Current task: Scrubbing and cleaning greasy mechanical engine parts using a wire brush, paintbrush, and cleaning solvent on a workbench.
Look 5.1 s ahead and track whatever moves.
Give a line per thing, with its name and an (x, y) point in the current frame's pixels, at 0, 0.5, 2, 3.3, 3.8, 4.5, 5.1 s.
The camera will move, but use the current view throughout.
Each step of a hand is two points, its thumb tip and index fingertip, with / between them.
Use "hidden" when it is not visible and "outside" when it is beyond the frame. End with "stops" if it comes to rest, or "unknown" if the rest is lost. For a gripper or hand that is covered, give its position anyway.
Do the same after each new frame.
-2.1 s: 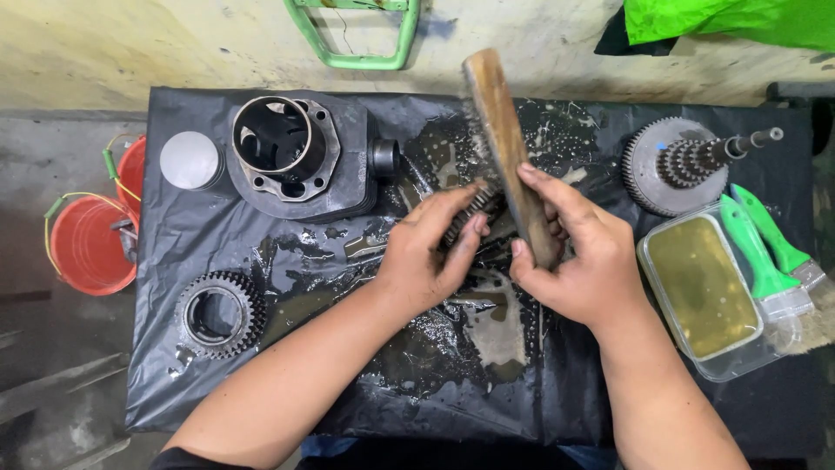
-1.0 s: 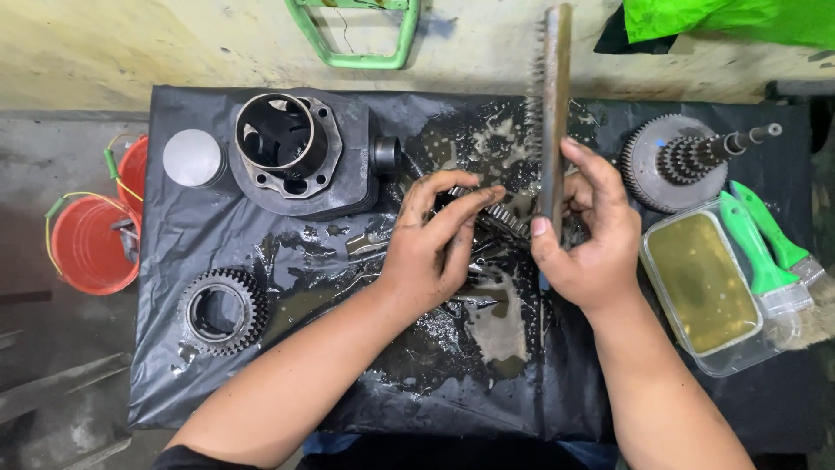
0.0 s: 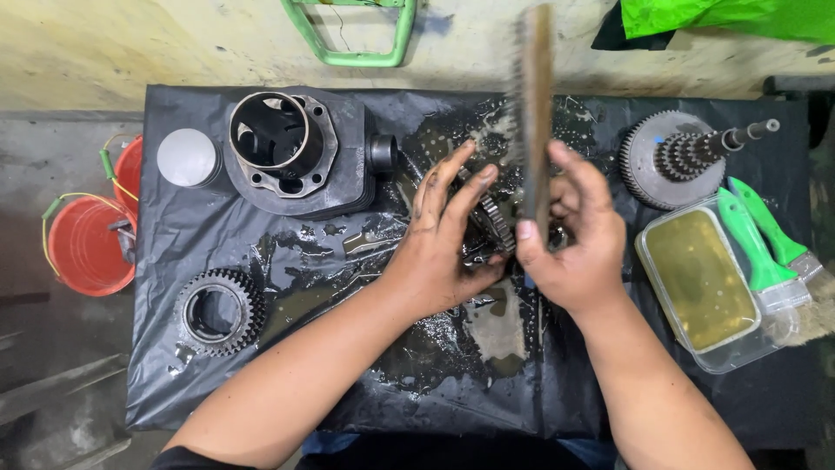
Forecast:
wooden wire brush: (535, 133) (599, 118) (522, 211) (503, 262) (514, 261) (565, 208) (551, 242)
dark greasy toothed gear: (481, 223) (480, 223) (465, 239) (478, 212) (479, 221) stops
left hand: (494, 259)/(489, 170) (511, 271)/(490, 170) (507, 243)/(484, 156) (501, 256)/(485, 163) (483, 264)/(494, 178) (492, 266)/(494, 179) (493, 267)/(496, 180)
right hand: (522, 223)/(560, 153) (573, 198)/(605, 148) (556, 194)/(547, 170) (525, 216)/(530, 176) (550, 201)/(556, 174) (639, 157)/(656, 138) (605, 173)/(617, 150)

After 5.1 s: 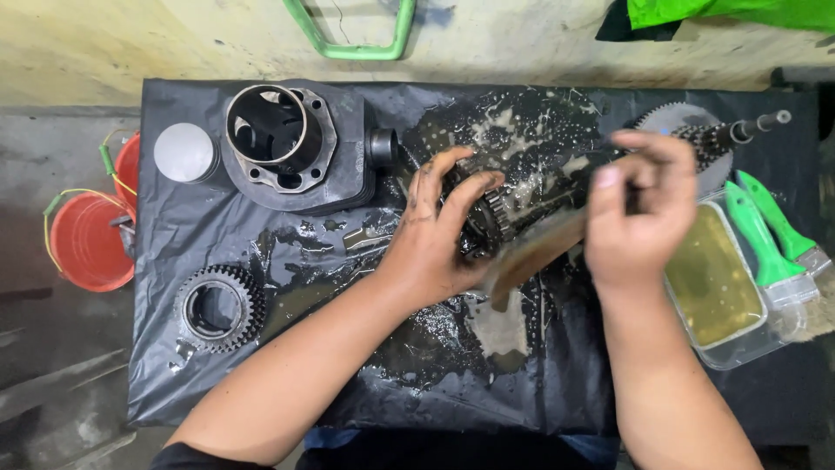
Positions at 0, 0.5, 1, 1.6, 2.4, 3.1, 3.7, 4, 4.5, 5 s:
wooden wire brush: (555, 238) (537, 244) (534, 243) (507, 285) (562, 218) (518, 267) (516, 248) (522, 263) (507, 265) (504, 271)
left hand: (495, 262)/(499, 174) (493, 256)/(492, 168) (489, 265)/(494, 173) (487, 263)/(503, 191) (489, 265)/(504, 183) (491, 264)/(502, 185) (492, 251)/(483, 179) (499, 258)/(488, 171) (500, 251)/(474, 162) (490, 253)/(475, 160)
right hand: (611, 167)/(623, 143) (588, 175)/(603, 152) (587, 176)/(603, 152) (544, 206)/(554, 184) (632, 156)/(646, 139) (555, 196)/(566, 172) (565, 185)/(575, 161) (571, 187)/(588, 158) (541, 200)/(549, 181) (537, 199)/(545, 179)

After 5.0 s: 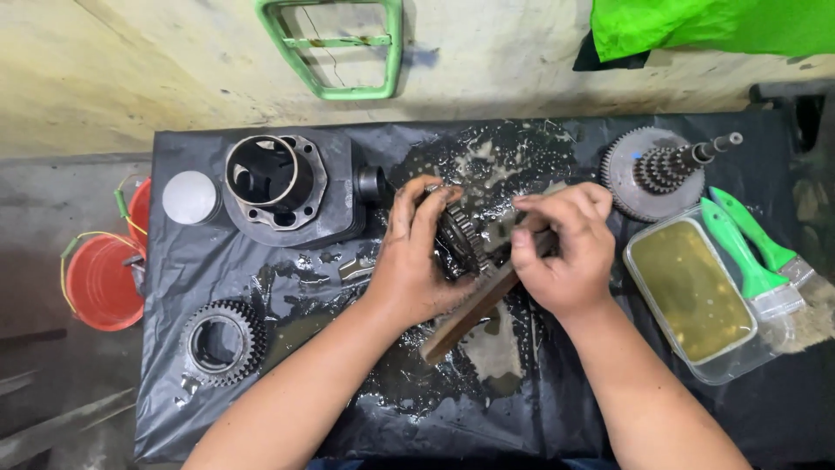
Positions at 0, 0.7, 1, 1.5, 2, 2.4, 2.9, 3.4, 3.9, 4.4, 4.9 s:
wooden wire brush: (488, 294) (526, 247) (501, 263) (517, 259) (519, 254) (490, 290) (491, 283) (504, 266) (516, 258) (526, 247) (525, 250)
left hand: (477, 277)/(454, 191) (484, 276)/(457, 189) (485, 282)/(459, 198) (487, 282)/(461, 202) stops
right hand: (515, 225)/(521, 205) (583, 190)/(588, 175) (545, 204)/(544, 195) (563, 198)/(562, 180) (572, 193)/(577, 175) (528, 224)/(529, 211) (534, 218)/(534, 210) (550, 204)/(550, 190) (573, 197)/(569, 183) (585, 189)/(582, 177) (581, 190)/(580, 175)

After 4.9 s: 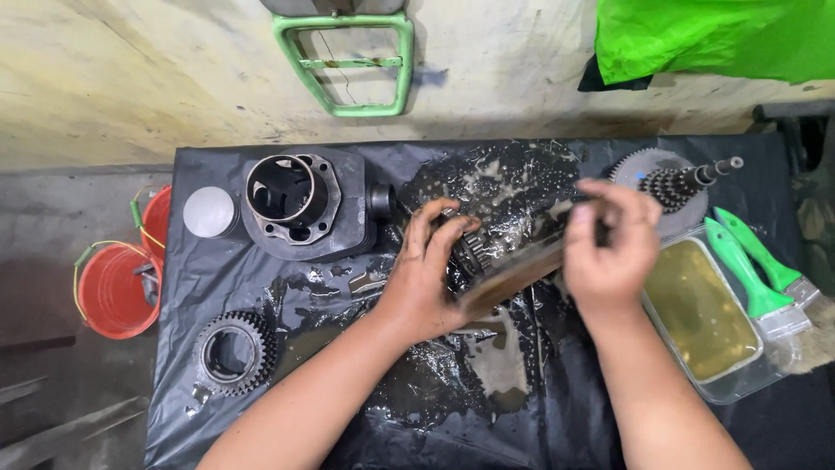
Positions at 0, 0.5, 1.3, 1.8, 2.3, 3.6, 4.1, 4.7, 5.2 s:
wooden wire brush: (532, 266) (532, 263) (491, 316) (487, 323) (488, 317) (539, 259) (553, 250) (511, 290) (506, 300)
right hand: (587, 209)/(585, 194) (594, 209)/(594, 197) (529, 246)/(533, 229) (516, 251)/(520, 233) (516, 250)/(517, 237) (609, 204)/(602, 196) (628, 199)/(621, 190) (566, 221)/(557, 218) (560, 235)/(574, 211)

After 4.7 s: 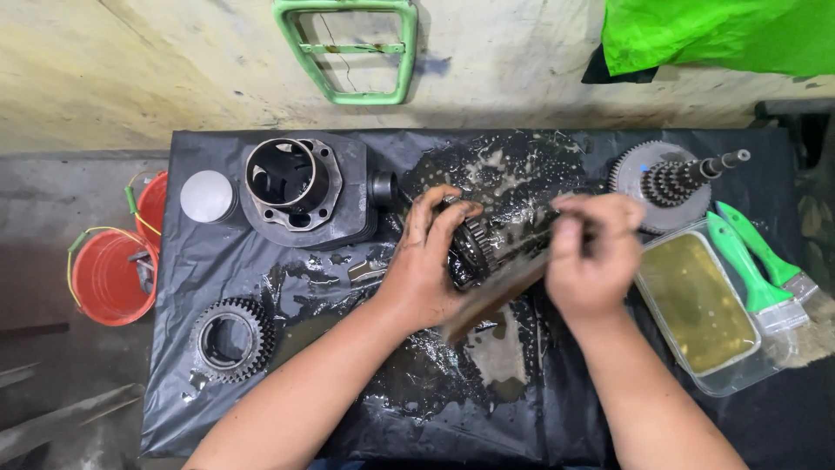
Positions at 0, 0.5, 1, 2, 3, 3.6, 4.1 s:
wooden wire brush: (514, 282) (508, 292) (499, 303) (503, 301) (528, 265) (536, 269) (519, 277)
left hand: (491, 292)/(473, 211) (489, 292)/(476, 211) (492, 297)/(475, 211) (492, 300)/(476, 205) (497, 300)/(485, 216) (491, 297)/(490, 214) (496, 296)/(482, 208)
right hand: (571, 214)/(562, 210) (564, 227)/(579, 203) (542, 233)/(543, 221) (551, 230)/(547, 215) (592, 202)/(582, 188) (592, 206)/(574, 205) (574, 211)/(559, 213)

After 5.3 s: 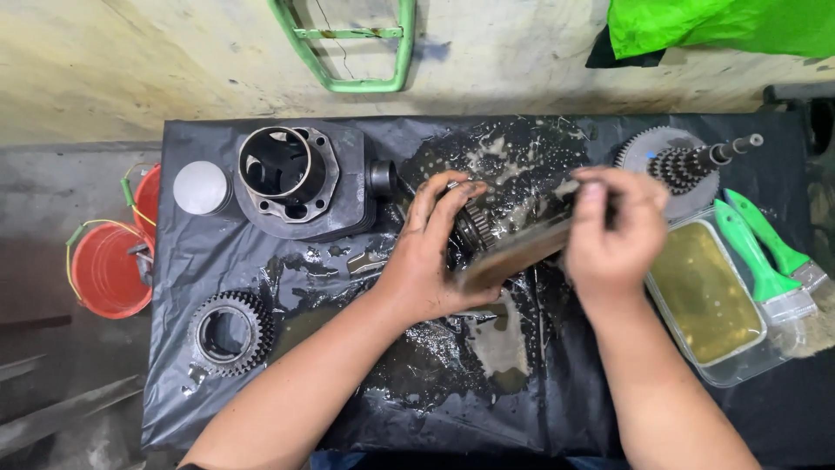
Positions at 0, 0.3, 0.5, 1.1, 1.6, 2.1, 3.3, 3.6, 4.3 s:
wooden wire brush: (531, 245) (494, 301) (539, 241) (525, 253) (520, 259) (510, 274) (545, 236) (499, 286) (549, 239)
right hand: (595, 186)/(583, 182) (531, 224)/(527, 222) (612, 180)/(596, 176) (598, 190)/(585, 185) (589, 198)/(578, 193) (568, 206)/(561, 201) (619, 181)/(612, 165) (544, 215)/(540, 213) (626, 179)/(614, 168)

